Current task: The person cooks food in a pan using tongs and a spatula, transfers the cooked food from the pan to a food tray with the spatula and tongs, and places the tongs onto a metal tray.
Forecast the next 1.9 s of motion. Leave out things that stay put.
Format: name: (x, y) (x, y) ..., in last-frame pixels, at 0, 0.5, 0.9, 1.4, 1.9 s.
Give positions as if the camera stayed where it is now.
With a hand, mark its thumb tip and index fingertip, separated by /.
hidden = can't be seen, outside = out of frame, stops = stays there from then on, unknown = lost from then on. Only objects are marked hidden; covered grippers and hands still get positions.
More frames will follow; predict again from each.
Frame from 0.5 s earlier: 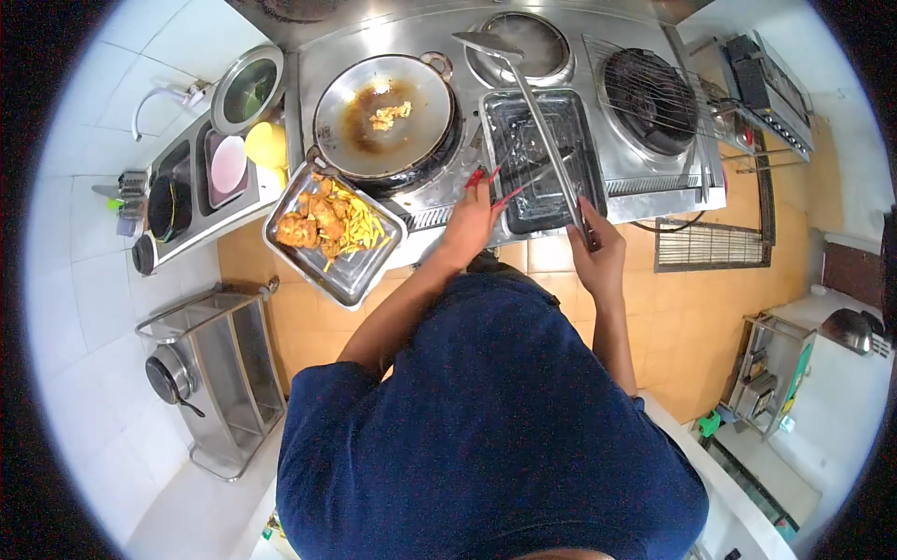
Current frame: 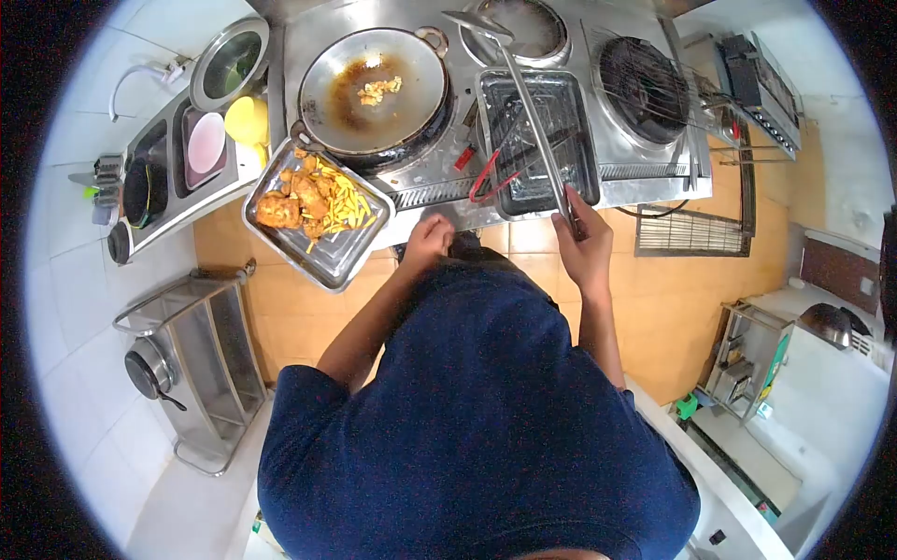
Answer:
long metal spatula: (530, 109) (517, 91) (493, 97) (486, 108) (479, 110)
left hand: (456, 227)/(452, 228) (474, 230)/(468, 221) (472, 222)/(471, 218) (463, 229)/(464, 219) (441, 229)/(451, 220)
right hand: (559, 217)/(570, 189) (571, 201)/(577, 170) (568, 205)/(569, 175) (563, 205)/(560, 173) (559, 204)/(557, 174)

